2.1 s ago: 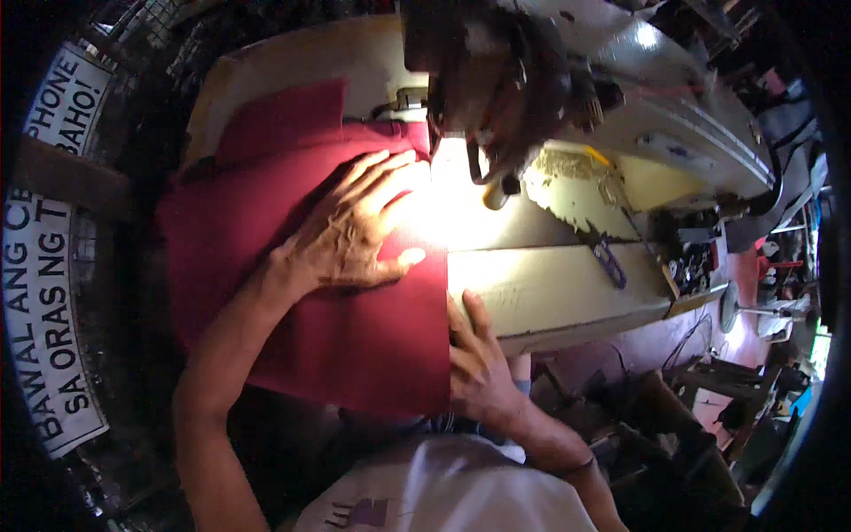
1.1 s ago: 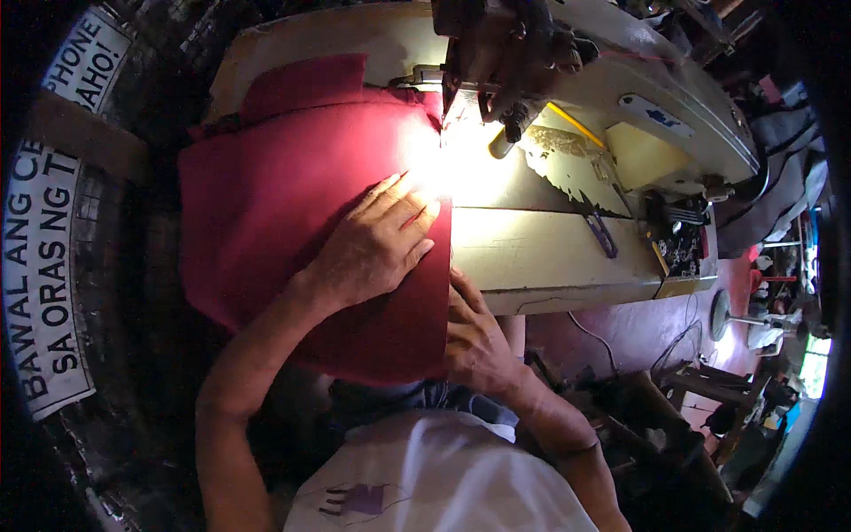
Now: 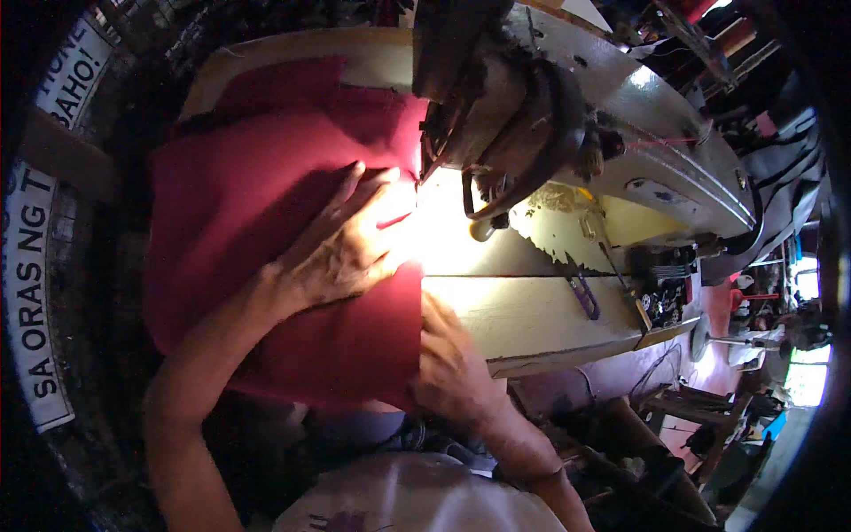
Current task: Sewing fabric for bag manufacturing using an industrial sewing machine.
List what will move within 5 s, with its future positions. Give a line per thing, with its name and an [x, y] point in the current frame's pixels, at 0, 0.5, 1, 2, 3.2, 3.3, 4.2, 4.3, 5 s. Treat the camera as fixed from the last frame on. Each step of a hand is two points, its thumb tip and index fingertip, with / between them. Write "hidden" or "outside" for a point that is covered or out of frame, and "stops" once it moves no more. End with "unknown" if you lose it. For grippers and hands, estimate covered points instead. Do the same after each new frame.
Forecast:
maroon fabric panel: [293, 229] [297, 266] [306, 294] [312, 295] [316, 309] [315, 311] [289, 295] [285, 291] [284, 267]
left hand: [399, 257]/[412, 228] [373, 429]/[392, 397] [367, 427]/[384, 408] [372, 421]/[386, 406] [388, 437]/[410, 422] [387, 438]/[409, 423] [345, 394]/[357, 375] [338, 397]/[349, 376] [399, 307]/[406, 256]
right hand: [398, 372]/[382, 333] [400, 415]/[383, 388] [410, 415]/[404, 393] [409, 419]/[404, 396] [400, 436]/[395, 411] [403, 440]/[396, 413] [425, 454]/[413, 438] [419, 447]/[408, 432] [409, 432]/[402, 421]

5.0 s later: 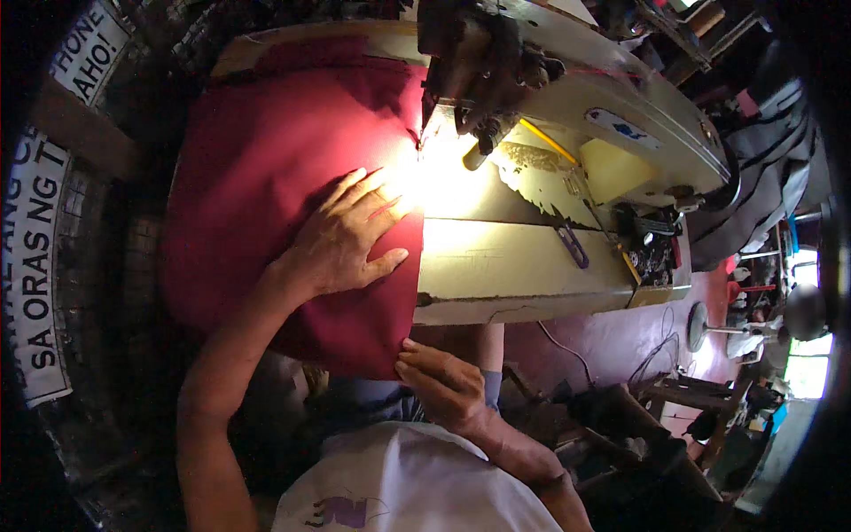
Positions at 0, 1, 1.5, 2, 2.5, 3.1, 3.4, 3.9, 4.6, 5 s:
maroon fabric panel: [299, 213] [309, 163] [313, 138] [315, 121] [317, 121] [305, 119] [310, 107] [314, 87] stops
black sewing machine handwheel: [725, 186] [725, 186] [725, 186] [725, 186] [725, 186] [725, 186] [725, 186] [725, 186] [743, 188] [746, 187]
left hand: [402, 252]/[408, 204] [405, 256]/[408, 206] [404, 227]/[406, 185] [404, 209]/[415, 170] [398, 225]/[417, 204] [401, 233]/[416, 219] [401, 212]/[417, 202] [393, 178]/[409, 173] [397, 165]/[417, 147] [397, 163]/[416, 142]
right hand: [411, 380]/[404, 363] [427, 330]/[417, 311] [431, 290]/[420, 258] [432, 244]/[422, 221] [459, 229]/[449, 209] [442, 254]/[426, 230] [436, 242]/[429, 212] [607, 230]/[622, 198] [726, 139]/[720, 135] [737, 167]/[751, 152]

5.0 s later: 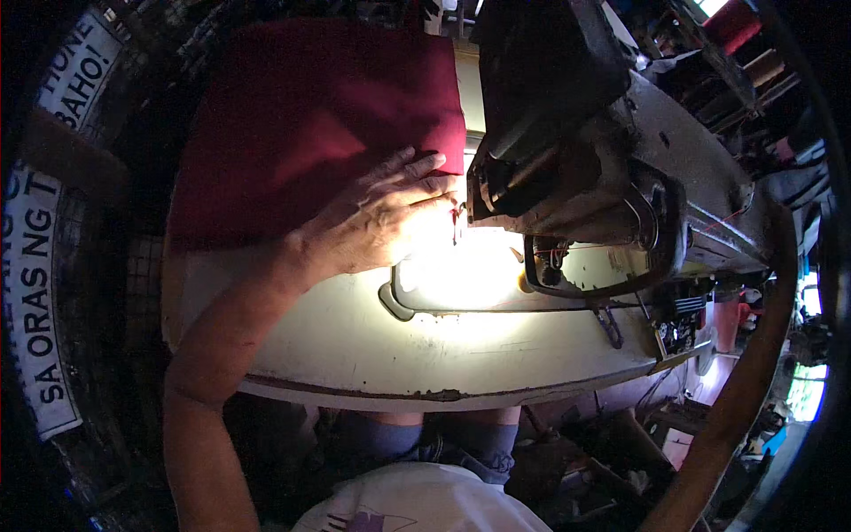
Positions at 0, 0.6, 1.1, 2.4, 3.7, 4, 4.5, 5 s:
maroon fabric panel: [322, 133] [323, 130] [277, 292] [300, 343] [305, 337] [302, 333] [302, 339] [301, 320]
black sewing machine handwheel: [775, 242] [766, 253] [761, 272] stops
left hand: [427, 231]/[450, 206] [313, 130]/[318, 87] [323, 386]/[286, 340] [410, 401]/[434, 394] [428, 399]/[442, 380] [418, 388]/[446, 366] [430, 326]/[437, 275] [432, 299]/[444, 240]
right hand: [770, 222]/[784, 206] [758, 274]/[771, 263] [409, 409]/[377, 386] [434, 442]/[432, 424] [425, 437]/[425, 418] [434, 431]/[436, 413] [437, 431]/[429, 408] [446, 402]/[441, 382]

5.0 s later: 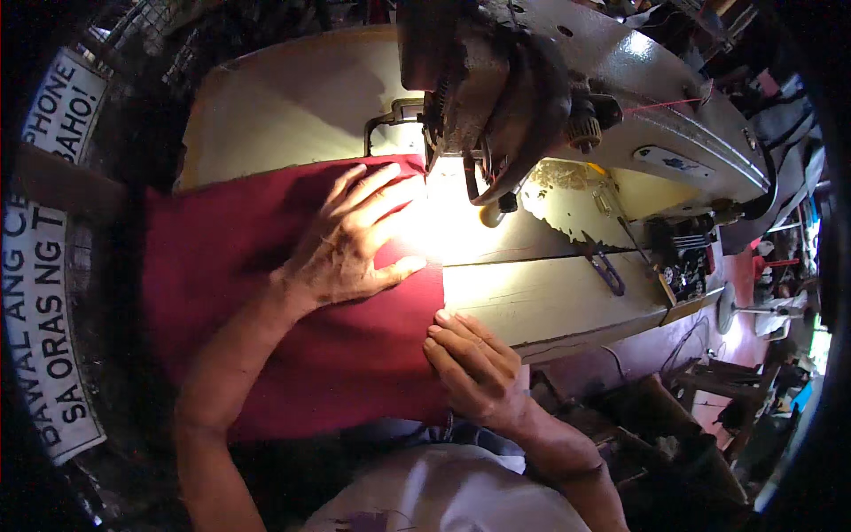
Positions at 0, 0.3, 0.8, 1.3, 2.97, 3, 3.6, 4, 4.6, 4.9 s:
maroon fabric panel: [295, 299] [296, 292] [299, 267] [288, 282] [299, 281] [299, 281] [306, 288] [310, 300] stops
left hand: [416, 262]/[419, 203] [414, 252]/[420, 197] [404, 219]/[414, 168] [185, 287]/[163, 252] [168, 360]/[151, 350] [190, 372]/[170, 357] [399, 401]/[405, 395] [413, 413]/[412, 407] [414, 414]/[433, 410] [412, 419]/[427, 404]
right hand: [442, 366]/[433, 343] [444, 360]/[433, 333] [447, 324]/[429, 291] [459, 328]/[427, 302] [461, 391]/[474, 364] [461, 394]/[471, 367] [436, 395]/[417, 383] [439, 403]/[417, 392] [425, 410]/[418, 392] [426, 412]/[415, 396]

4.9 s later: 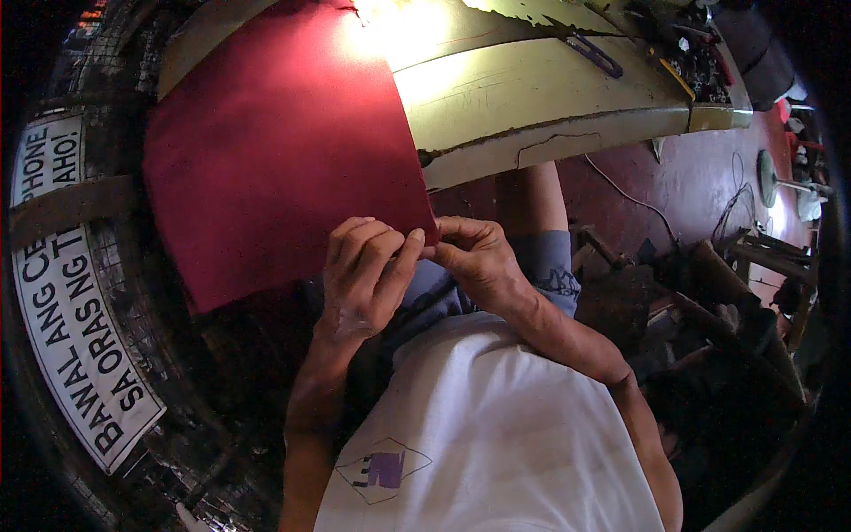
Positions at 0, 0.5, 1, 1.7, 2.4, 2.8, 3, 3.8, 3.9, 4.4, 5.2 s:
maroon fabric panel: [283, 157] [283, 161] [281, 162] [266, 157] [257, 150] [263, 136] [262, 126] [255, 102] [253, 97] [244, 78] [243, 63]
left hand: [412, 257]/[419, 230] [412, 262]/[421, 230] [411, 263]/[421, 234] [408, 249]/[408, 213] [389, 247]/[397, 193] [379, 103]/[368, 61] [375, 82]/[367, 45] [386, 112]/[372, 59] [384, 101]/[367, 49] [373, 74]/[361, 28] [369, 75]/[367, 42]
right hand: [429, 249]/[415, 234] [427, 262]/[414, 240] [435, 252]/[414, 241] [437, 253]/[428, 213] [452, 256]/[424, 229] [454, 262]/[425, 236] [454, 238]/[424, 211] [434, 183]/[406, 153] [431, 171]/[401, 139] [426, 141]/[393, 101] [411, 87]/[371, 61]

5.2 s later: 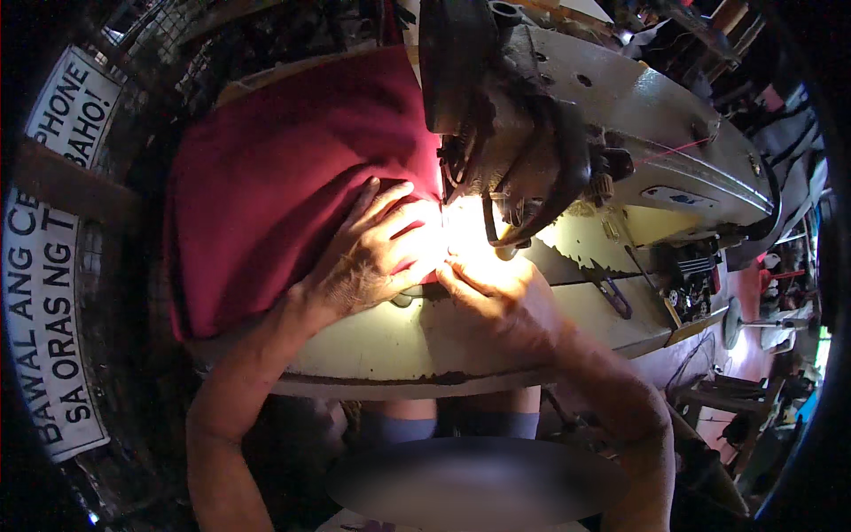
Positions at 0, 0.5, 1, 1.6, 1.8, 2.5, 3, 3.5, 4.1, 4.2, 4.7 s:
maroon fabric panel: [306, 186] [307, 180] [308, 178] [310, 182] [308, 182] [312, 181] [305, 177] [266, 208] [275, 192] [292, 179] [299, 177]
left hand: [429, 270]/[439, 238] [425, 247]/[433, 220] [427, 262]/[435, 244] [431, 275]/[442, 252] [433, 278]/[443, 255] [416, 270]/[433, 253] [416, 261]/[433, 243] [381, 238]/[401, 228] [408, 254]/[422, 239] [417, 259]/[431, 244] [419, 256]/[435, 243]
right hand: [463, 300]/[440, 267] [506, 272]/[495, 251] [486, 288]/[470, 262] [475, 294]/[464, 260] [477, 295]/[464, 264] [477, 295]/[464, 257] [468, 280]/[465, 254] [445, 279]/[450, 244] [465, 281]/[470, 261] [466, 279]/[472, 261] [637, 312]/[650, 246]

